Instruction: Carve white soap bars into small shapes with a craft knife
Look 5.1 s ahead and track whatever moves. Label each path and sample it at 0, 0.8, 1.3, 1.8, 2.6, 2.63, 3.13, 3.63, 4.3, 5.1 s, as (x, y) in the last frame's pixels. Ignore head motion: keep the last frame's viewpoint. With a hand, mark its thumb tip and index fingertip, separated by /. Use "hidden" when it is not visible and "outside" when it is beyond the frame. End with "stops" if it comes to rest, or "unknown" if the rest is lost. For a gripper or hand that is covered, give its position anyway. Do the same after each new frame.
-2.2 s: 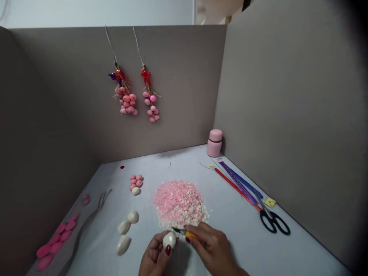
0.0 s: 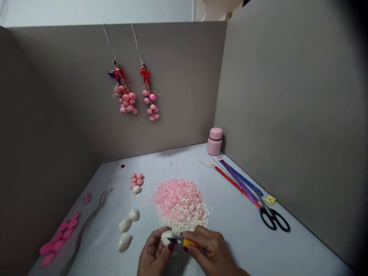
yellow-handled craft knife: (187, 242) (188, 243) (187, 240) (188, 240) (186, 244) (186, 244) (186, 242) (186, 245) (193, 230) (186, 244)
right hand: (186, 245)/(178, 239) (186, 245)/(179, 239) (187, 243)/(179, 239) (187, 242)/(180, 236) (186, 248)/(178, 241) (186, 247)/(178, 241) (185, 244)/(177, 240) (185, 248)/(177, 240) (190, 232)/(184, 228) (185, 247)/(178, 241)

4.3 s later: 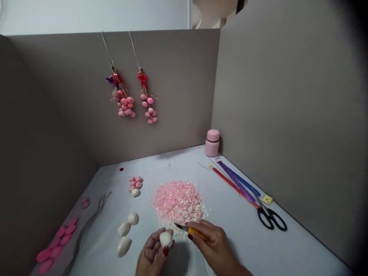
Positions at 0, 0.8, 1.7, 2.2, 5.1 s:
yellow-handled craft knife: (191, 232) (184, 246) (185, 245) (192, 228) (187, 241)
right hand: (189, 233)/(183, 229) (184, 249)/(177, 242) (184, 247)/(177, 240) (190, 230)/(185, 226) (186, 243)/(179, 237)

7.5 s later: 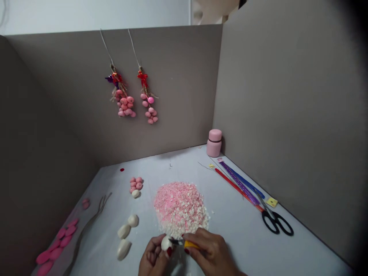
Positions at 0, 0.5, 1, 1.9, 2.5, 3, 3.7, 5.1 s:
white soap piece: hidden hidden (167, 242) (168, 246) (168, 243) (169, 245) (170, 249) (168, 248)
yellow-handled craft knife: (188, 245) (185, 248) (189, 238) (190, 235) (185, 250) (190, 236) (190, 236) (193, 230)
right hand: (186, 247)/(179, 241) (183, 249)/(178, 249) (188, 238)/(182, 235) (188, 236)/(183, 231) (184, 252)/(177, 243) (188, 237)/(183, 233) (188, 239)/(182, 237) (191, 234)/(186, 232)

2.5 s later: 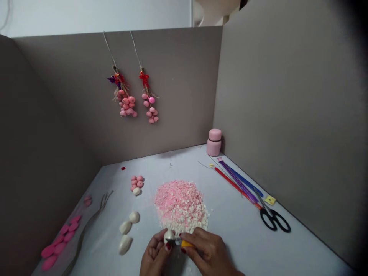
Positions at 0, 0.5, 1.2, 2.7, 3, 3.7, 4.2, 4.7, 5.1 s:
yellow-handled craft knife: (185, 244) (190, 231) (191, 231) (193, 226) (185, 245) (186, 244) (187, 244) (186, 247) (187, 244)
right hand: (184, 245)/(177, 238) (188, 232)/(183, 229) (188, 234)/(183, 232) (191, 229)/(186, 227) (183, 249)/(176, 241) (185, 247)/(177, 240) (187, 242)/(180, 235) (185, 251)/(178, 242) (186, 245)/(179, 239)

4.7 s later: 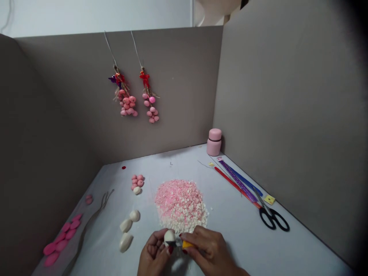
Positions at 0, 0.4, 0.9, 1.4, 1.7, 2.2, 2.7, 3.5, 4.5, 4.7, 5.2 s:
white soap piece: (170, 238) (168, 238) (171, 239) (170, 241) (169, 237) (168, 239) (168, 235) (164, 233) (169, 236) stops
yellow-handled craft knife: (186, 245) (186, 241) (187, 246) (192, 227) (185, 245) (189, 229) (184, 243) (187, 237) (185, 240) (185, 240) (187, 237)
left hand: (171, 243)/(169, 233) (171, 242)/(169, 233) (175, 245)/(167, 236) (175, 245)/(167, 236) (168, 242)/(168, 231) (169, 243)/(169, 232) (168, 241)/(166, 229) (165, 233)/(165, 231) (168, 237)/(169, 229) (169, 236)/(170, 230) (170, 239)/(172, 233)
right hand: (185, 248)/(178, 240) (185, 243)/(179, 237) (185, 250)/(178, 241) (190, 229)/(185, 228) (183, 249)/(176, 240) (189, 230)/(184, 226) (184, 247)/(177, 237) (186, 238)/(180, 232) (184, 242)/(178, 236) (185, 242)/(178, 236) (186, 235)/(181, 233)

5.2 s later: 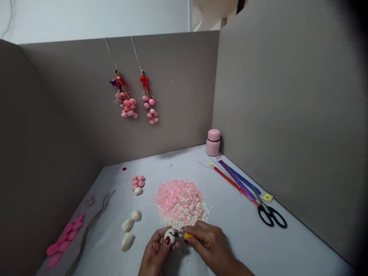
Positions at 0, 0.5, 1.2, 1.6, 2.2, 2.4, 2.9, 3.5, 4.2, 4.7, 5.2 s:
yellow-handled craft knife: (187, 235) (188, 238) (194, 223) (188, 234) (186, 239) (187, 237) (187, 240) (191, 228) (187, 240) (190, 230) (186, 240)
left hand: (171, 237)/(173, 231) (170, 236)/(170, 228) (172, 238)/(172, 234) (171, 238)/(169, 232) (169, 237)/(169, 227) (171, 240)/(171, 230) (170, 239)/(171, 230) (171, 242)/(171, 233) (173, 239)/(170, 231) (169, 236)/(168, 225) (171, 238)/(170, 228)
right hand: (187, 233)/(182, 232) (185, 238)/(179, 233) (192, 224)/(186, 220) (186, 236)/(180, 231) (185, 240)/(178, 235) (186, 237)/(179, 233) (185, 241)/(178, 236) (188, 229)/(183, 229) (184, 240)/(177, 237) (187, 231)/(183, 228) (185, 241)/(177, 235)

